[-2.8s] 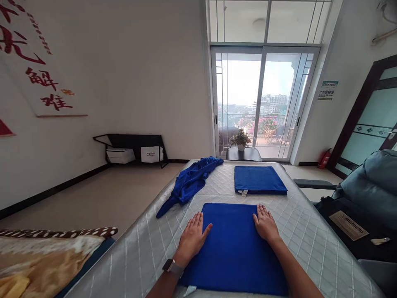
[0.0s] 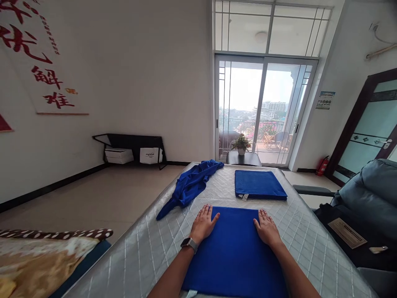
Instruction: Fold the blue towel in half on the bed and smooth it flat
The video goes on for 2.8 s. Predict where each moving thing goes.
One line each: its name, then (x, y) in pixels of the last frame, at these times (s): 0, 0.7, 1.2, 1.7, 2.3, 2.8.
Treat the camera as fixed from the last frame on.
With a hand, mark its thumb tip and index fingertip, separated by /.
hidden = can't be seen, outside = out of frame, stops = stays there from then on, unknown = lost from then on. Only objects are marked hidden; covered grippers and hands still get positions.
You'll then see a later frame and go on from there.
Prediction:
left hand: (218, 215)/(212, 206) (255, 221)/(251, 213) (243, 218)/(236, 209) (219, 215)/(213, 207) (219, 214)/(213, 206) (214, 215)/(215, 206)

